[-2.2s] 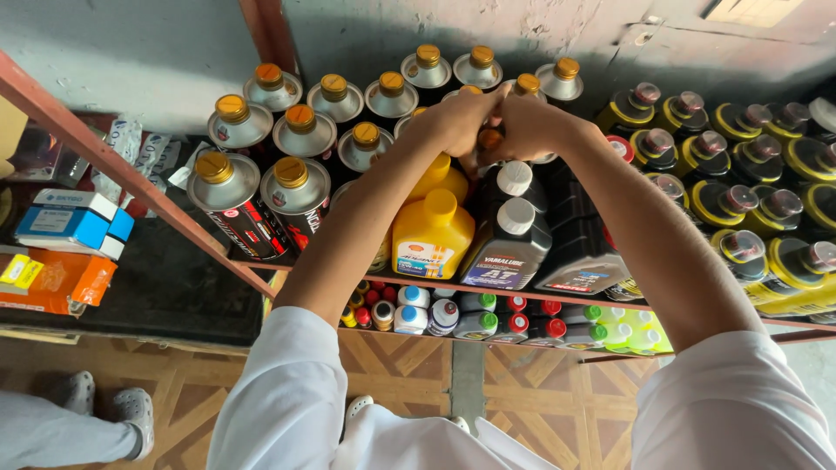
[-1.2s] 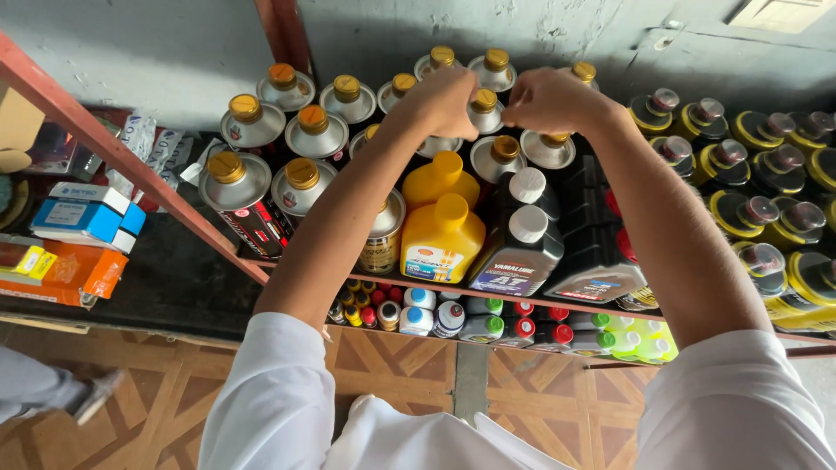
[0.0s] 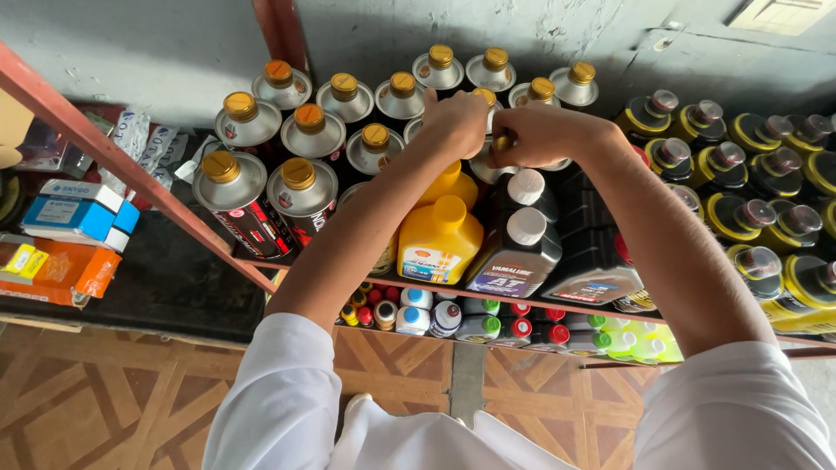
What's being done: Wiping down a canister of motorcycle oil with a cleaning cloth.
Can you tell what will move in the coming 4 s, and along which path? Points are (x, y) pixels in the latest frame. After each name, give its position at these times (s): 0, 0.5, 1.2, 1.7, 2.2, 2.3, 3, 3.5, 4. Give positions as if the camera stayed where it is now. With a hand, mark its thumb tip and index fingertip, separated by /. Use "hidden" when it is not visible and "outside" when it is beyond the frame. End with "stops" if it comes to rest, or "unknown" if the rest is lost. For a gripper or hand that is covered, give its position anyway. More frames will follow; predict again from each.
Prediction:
gold oil canister with silver top: (483, 104) (472, 111) (486, 92) (555, 71) outside outside (515, 421) (507, 422) (472, 422)
dark grey cleaning cloth: (500, 141) hidden hidden hidden outside (613, 451) (581, 367) (529, 409) (505, 410)
left hand: (458, 138)/(463, 144) (443, 113)/(446, 114) (467, 116)/(455, 86) (529, 132)/outside (529, 468)/(516, 312) outside/(508, 340) (514, 440)/(503, 369) (500, 416)/(499, 362) (475, 421)/(469, 357)
right hand: (495, 167)/(507, 146) (474, 141)/(475, 91) (481, 121)/(476, 68) unknown

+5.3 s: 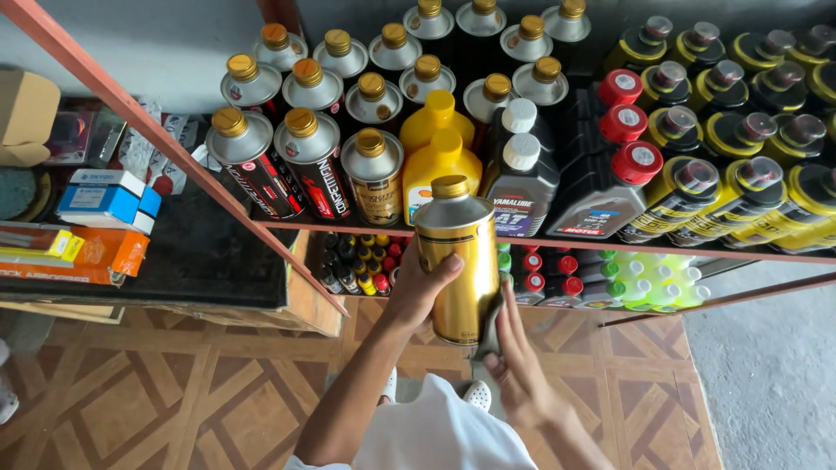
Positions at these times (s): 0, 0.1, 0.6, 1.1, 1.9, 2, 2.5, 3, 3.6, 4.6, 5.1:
gold oil canister with silver top: (458, 265) (464, 271) (476, 274) (488, 280) (468, 276) (476, 278) (470, 268) (507, 249) (495, 272) (473, 269) (486, 282)
dark grey cleaning cloth: (490, 329) (497, 302) (500, 269) (515, 273) (487, 356) (494, 347) (489, 348) (499, 331) (530, 255) (499, 263) (517, 262)
left hand: (474, 257)/(460, 235) (483, 263)/(468, 241) (493, 263)/(477, 245) (494, 281)/(495, 238) (461, 290)/(463, 241) (473, 295)/(473, 237) (458, 274)/(465, 228) (514, 286)/(474, 199) (518, 286)/(479, 219) (469, 269)/(460, 221) (469, 275)/(492, 243)
right hand: (490, 349)/(495, 298) (497, 317)/(507, 251) (493, 284)/(518, 216) (511, 278)/(535, 212) (489, 350)/(502, 287) (496, 340)/(511, 274) (489, 344)/(504, 282) (498, 330)/(525, 276) (509, 277)/(562, 204) (496, 286)/(520, 200) (513, 274)/(535, 204)

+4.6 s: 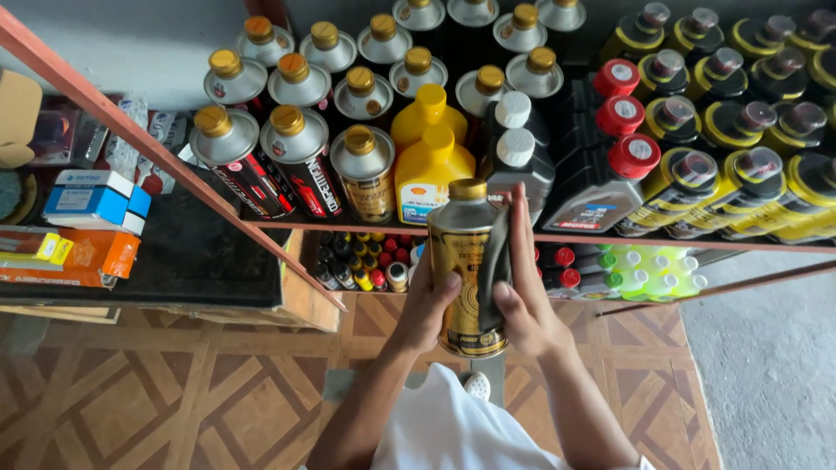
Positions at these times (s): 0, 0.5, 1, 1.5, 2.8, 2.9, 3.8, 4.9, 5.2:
gold oil canister with silver top: (468, 272) (482, 284) (492, 267) (499, 262) (510, 268) (525, 260) (468, 272) (471, 251) (482, 255)
dark grey cleaning cloth: (494, 268) (512, 265) (518, 328) (513, 315) (527, 337) (525, 334) (500, 346) (491, 324) (495, 325)
left hand: (464, 273)/(454, 223) (464, 278)/(487, 245) (472, 274)/(462, 221) (512, 292)/(483, 229) (486, 278)/(484, 224) (506, 284)/(493, 220) (488, 277)/(474, 250) (493, 297)/(462, 217) (501, 303)/(469, 217)
right hand: (491, 291)/(513, 203) (508, 278)/(529, 206) (515, 334)/(526, 269) (512, 308)/(549, 246) (519, 339)/(530, 277) (519, 333)/(542, 274) (506, 329)/(511, 263) (523, 304)/(476, 291) (546, 292)/(480, 263)

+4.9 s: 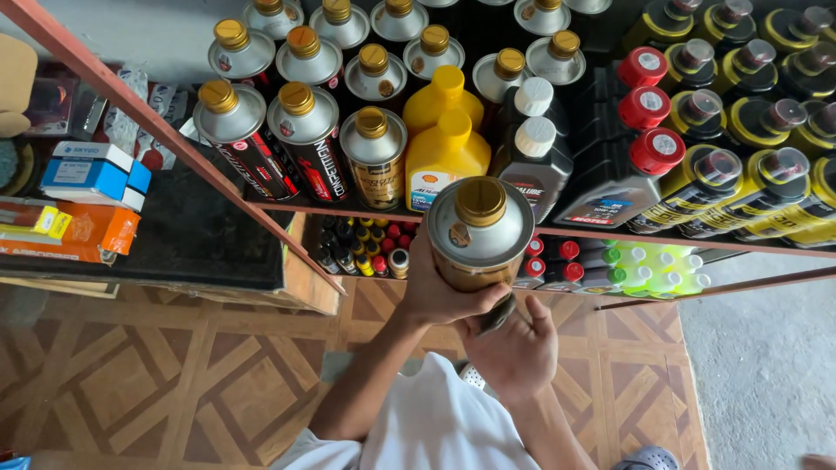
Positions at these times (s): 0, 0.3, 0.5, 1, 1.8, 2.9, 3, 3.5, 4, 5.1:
gold oil canister with silver top: (479, 240) (490, 245) (473, 239) (496, 248) (494, 249) (483, 267) (482, 261) (512, 306) (488, 271) (517, 330)
dark grey cleaning cloth: (495, 315) (498, 316) (500, 309) (494, 329) (480, 343) (518, 282) (507, 283) (480, 277) (552, 278) (485, 294)
left hand: (500, 289)/(472, 205) (507, 295)/(479, 205) (496, 287)/(466, 203) (516, 296)/(489, 214) (513, 298)/(481, 210) (515, 308)/(470, 230) (513, 310)/(463, 227) (518, 367)/(509, 289) (510, 315)/(472, 241) (517, 386)/(514, 309)
right hand: (528, 296)/(481, 281) (552, 284)/(486, 253) (565, 311)/(488, 269) (525, 302)/(489, 282) (532, 349)/(471, 305) (510, 302)/(520, 236) (477, 329)/(514, 255) (559, 303)/(498, 257) (570, 281)/(560, 266) (597, 317)/(508, 269)

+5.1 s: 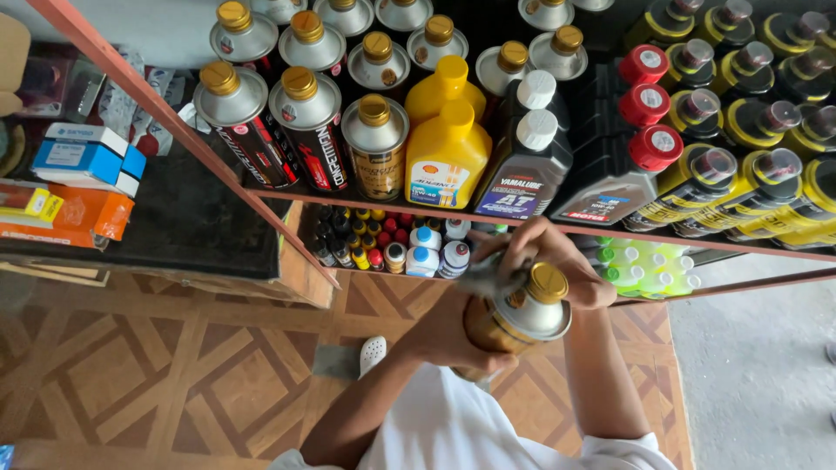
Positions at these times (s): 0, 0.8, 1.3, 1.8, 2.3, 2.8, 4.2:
gold oil canister with silver top: (516, 317) (501, 349) (486, 277) (503, 272) (539, 255) (555, 148) outside
dark grey cleaning cloth: (487, 278) (496, 298) (535, 235) (568, 271) (633, 268) hidden outside
left hand: (515, 372)/(513, 298) (488, 381)/(502, 320) (502, 320)/(484, 246) (517, 323)/(507, 245) (522, 319)/(538, 208) (514, 238)/(555, 98) outside
right hand: (597, 300)/(509, 255) (550, 338)/(522, 320) (519, 313)/(513, 255) (584, 253)/(582, 237) (599, 308)/(603, 179) (584, 231)/(597, 39) outside

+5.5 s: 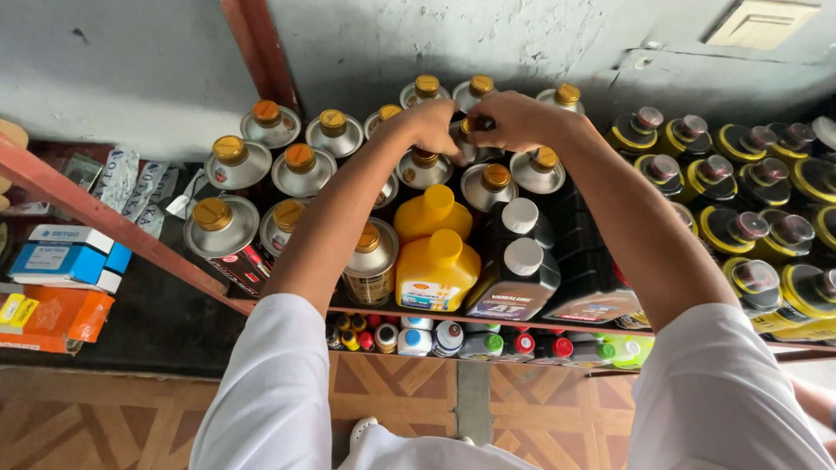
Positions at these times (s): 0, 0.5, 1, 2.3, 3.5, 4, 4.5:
gold oil canister with silver top: (477, 94) (477, 94) (481, 103) (589, 135) (468, 448) (476, 408) (456, 395)
dark grey cleaning cloth: (479, 124) (537, 97) hidden (671, 190) (546, 425) (512, 439) (482, 463)
left hand: (472, 166)/(456, 112) (440, 123)/(450, 92) (488, 149)/(488, 131) (576, 229)/(577, 96) outside/(475, 412) (487, 447)/(480, 383) (465, 428)/(470, 378)
right hand: (473, 149)/(477, 134) (537, 111)/(530, 102) (504, 133)/(475, 78) (602, 244)/(631, 112) (559, 410)/(542, 388) outside/(504, 455) outside

